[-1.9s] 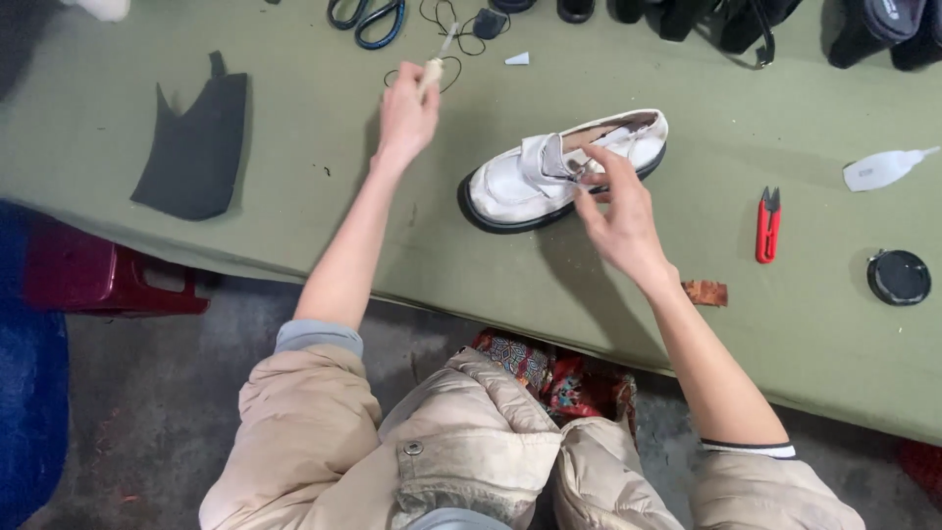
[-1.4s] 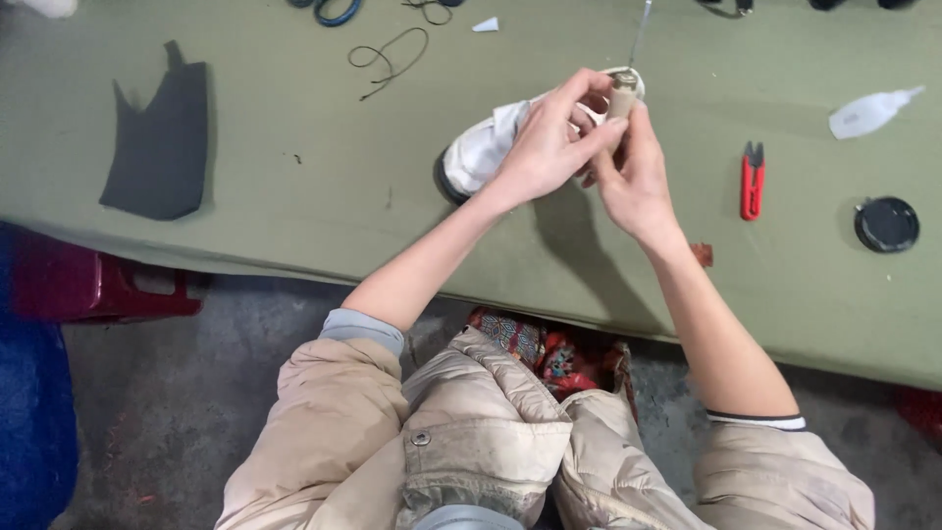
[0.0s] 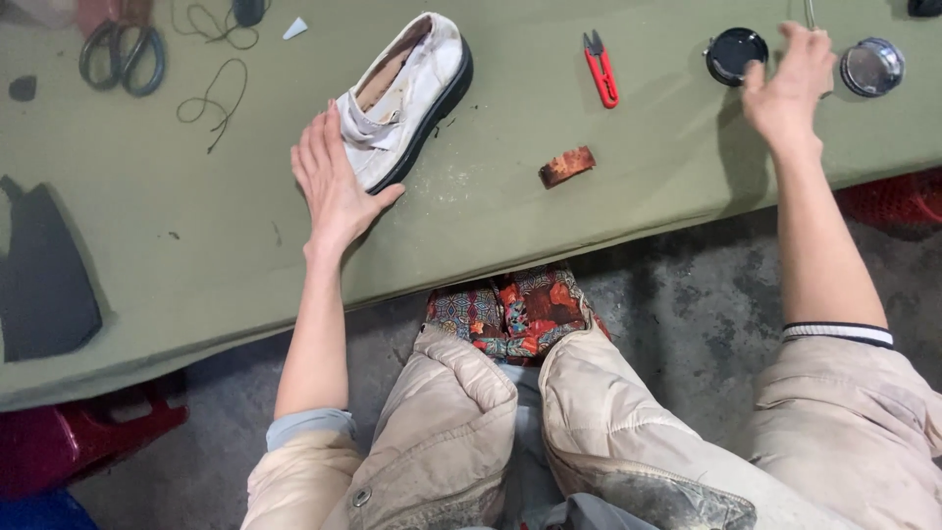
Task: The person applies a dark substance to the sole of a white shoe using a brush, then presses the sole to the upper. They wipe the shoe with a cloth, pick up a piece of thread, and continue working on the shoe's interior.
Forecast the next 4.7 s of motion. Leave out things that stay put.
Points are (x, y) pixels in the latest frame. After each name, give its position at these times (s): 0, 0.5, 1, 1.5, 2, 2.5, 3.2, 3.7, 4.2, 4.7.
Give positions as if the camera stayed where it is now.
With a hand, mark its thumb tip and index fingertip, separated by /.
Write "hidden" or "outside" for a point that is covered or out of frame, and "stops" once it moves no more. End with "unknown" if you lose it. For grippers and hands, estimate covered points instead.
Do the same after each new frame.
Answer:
white loafer with black sole: (403, 100) (391, 93) (394, 101) (385, 97) (401, 77) (402, 55) (390, 55) (390, 50) (376, 40) (377, 55)
wooden-handled awl: (811, 21) (834, 54) stops
red thread snips: (601, 71) (601, 71) (601, 71) (599, 70) (558, 57) stops
stained orange-brown sponge: (567, 166) (567, 166) (567, 166) (567, 166) (567, 166) (557, 166) (739, 43) (408, 68) (406, 2) (404, 57)
left hand: (404, 187)/(331, 107) (395, 175)/(303, 92) (362, 154)/(322, 101) (336, 144)/(328, 114) (364, 155)/(346, 129) (385, 134)/(362, 110) (391, 139)/(364, 110) (416, 150)/(391, 116) (398, 138)/(371, 110) (405, 145)/(380, 119)
right hand: (758, 61)/(783, 30) (704, 89)/(720, 56) (673, 89)/(684, 49) (578, 88)/(608, 66) (588, 49)/(593, 36) (570, 168)/(567, 154) (753, 50)/(756, 52) (426, 64)/(414, 61) (417, 11)/(412, 9) (415, 57)/(397, 50)

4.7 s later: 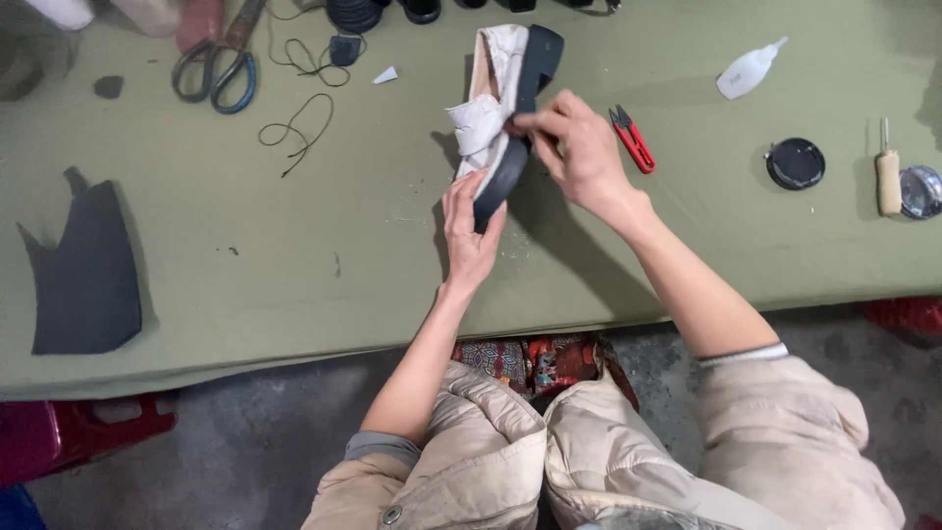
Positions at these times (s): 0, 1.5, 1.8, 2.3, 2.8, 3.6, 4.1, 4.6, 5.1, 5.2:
stained orange-brown sponge: (517, 125) (802, 153) (806, 156) (550, 78) (554, 76) (527, 135) (514, 166) (509, 157) (507, 161) (488, 203)
right hand: (532, 129)/(516, 120) (815, 163)/(815, 156) (819, 165)/(810, 157) (564, 85)/(548, 77) (568, 83)/(557, 78) (534, 153)/(520, 140) (526, 179)/(506, 165) (514, 174)/(501, 161) (525, 174)/(499, 161) (496, 214)/(485, 197)

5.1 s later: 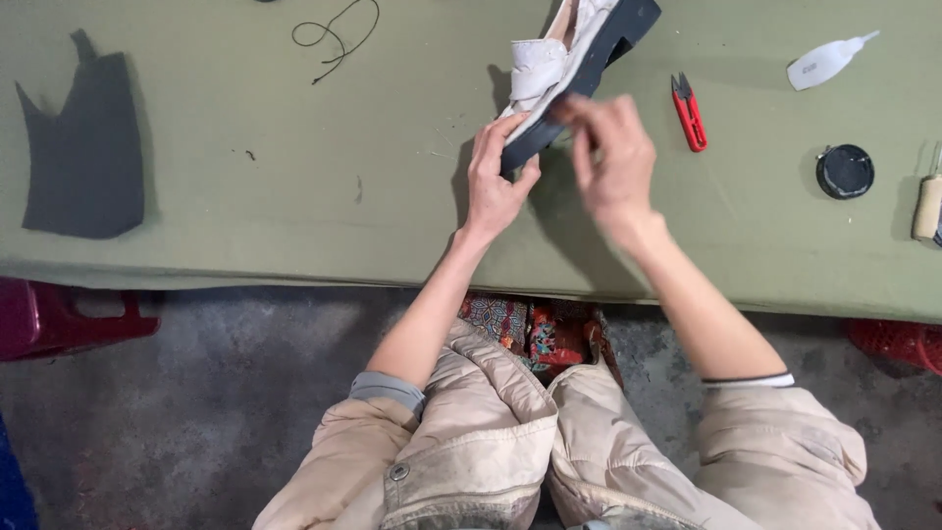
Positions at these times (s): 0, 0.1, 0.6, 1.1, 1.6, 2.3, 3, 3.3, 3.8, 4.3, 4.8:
white loafer with black sole: (568, 71) (566, 73) (567, 62) (568, 76) (579, 77) (571, 82) (540, 96) (539, 93) (561, 83) (578, 96) (580, 98)
stained orange-brown sponge: (564, 110) (532, 153) (514, 151) (614, 22) (541, 154) (584, 100) (635, 39) (613, 42) (650, 37) (677, 71) (656, 89)
left hand: (530, 156)/(524, 119) (528, 153)/(521, 120) (534, 160)/(521, 120) (539, 158)/(528, 122) (542, 169)/(536, 127) (540, 162)/(532, 127) (476, 163)/(477, 129) (498, 131)/(496, 89) (549, 113)/(543, 78) (558, 132)/(561, 95) (560, 139)/(561, 101)
right hand: (588, 126)/(564, 105) (545, 164)/(540, 142) (524, 166)/(520, 157) (633, 37)/(611, 20) (559, 167)/(545, 150) (605, 110)/(595, 84) (642, 56)/(638, 40) (620, 59)/(623, 59) (655, 52)/(654, 54) (680, 79)/(669, 74) (663, 98)/(656, 91)

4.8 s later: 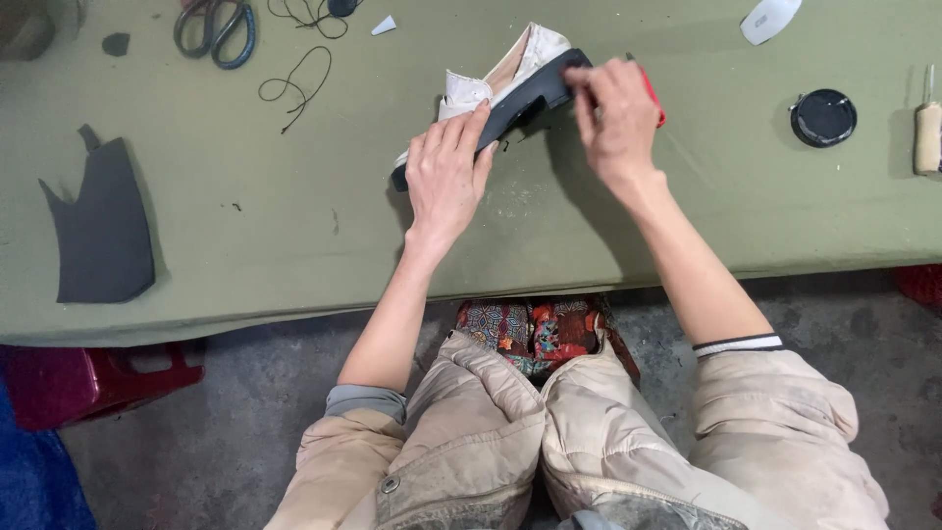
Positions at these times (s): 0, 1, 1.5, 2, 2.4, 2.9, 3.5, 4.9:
white loafer with black sole: (500, 100) (493, 102) (509, 100) (514, 101) (508, 100) (542, 63) (516, 57) (488, 31)
stained orange-brown sponge: (575, 77) (556, 81) (733, 48) (830, 120) (837, 116) (716, 21) hidden hidden
left hand: (491, 142)/(482, 106) (493, 154)/(487, 115) (496, 150)/(485, 107) (497, 151)/(488, 112) (494, 151)/(485, 110) (488, 134)/(474, 97) (543, 90)/outside (512, 50)/outside
right hand: (585, 84)/(575, 78) (568, 96)/(550, 85) (741, 66)/(733, 43) (836, 122)/(820, 117) (839, 117)/(829, 114) (733, 34)/outside outside outside

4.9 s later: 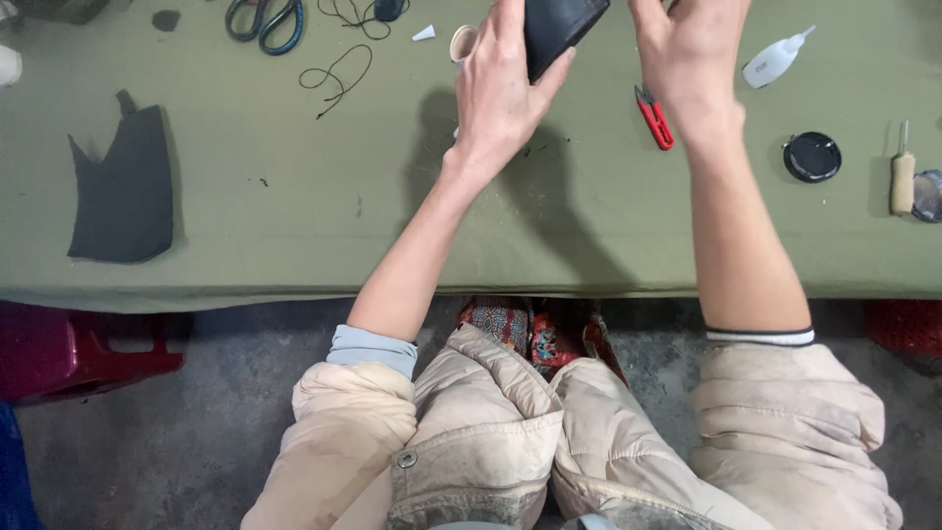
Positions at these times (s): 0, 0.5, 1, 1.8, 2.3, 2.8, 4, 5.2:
white loafer with black sole: (548, 35) (552, 31) (550, 37) (514, 44) (483, 65) (465, 68) (538, 79) (580, 99)
stained orange-brown sponge: hidden hidden hidden hidden (535, 21) (492, 17) (612, 40) (838, 153)
left hand: (565, 55)/outside (569, 43)/outside (568, 55)/outside (535, 55)/outside (504, 51)/outside (480, 83)/outside (523, 108)/(471, 48) (525, 169)/(492, 130)
right hand: outside/(670, 12) outside/(648, 27) outside/(649, 24) (575, 32)/(567, 45) (543, 21)/(554, 45) (518, 11)/(544, 41) (630, 60)/(629, 38) (848, 152)/(851, 153)

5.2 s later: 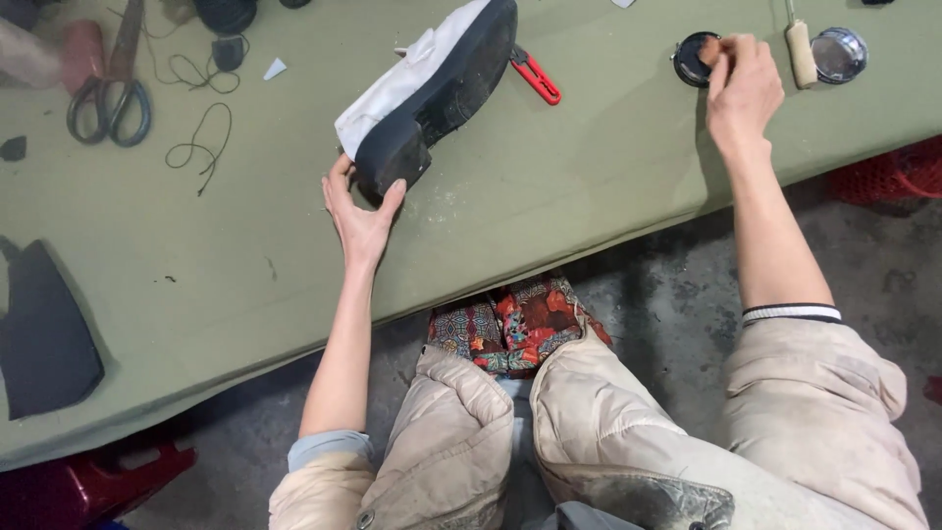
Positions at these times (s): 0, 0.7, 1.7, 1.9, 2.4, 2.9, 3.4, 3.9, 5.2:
white loafer with black sole: (427, 94) (411, 112) (417, 105) (418, 102) (425, 110) (421, 106) (421, 104) (409, 106) (416, 100)
stained orange-brown sponge: (712, 52) (515, 91) (371, 157) (405, 124) (450, 92) (459, 72) (482, 47) (415, 103) (370, 159)
left hand: (400, 185)/(354, 156) (396, 196)/(351, 155) (390, 205)/(351, 162) stops
right hand: (721, 48)/(724, 46) (533, 88)/(530, 83) (373, 169)/(369, 167) (413, 135)/(405, 133) (462, 102)/(451, 101) (469, 82)/(461, 82) (493, 63)/(481, 64) (430, 116)/(421, 101) (379, 159)/(382, 165)

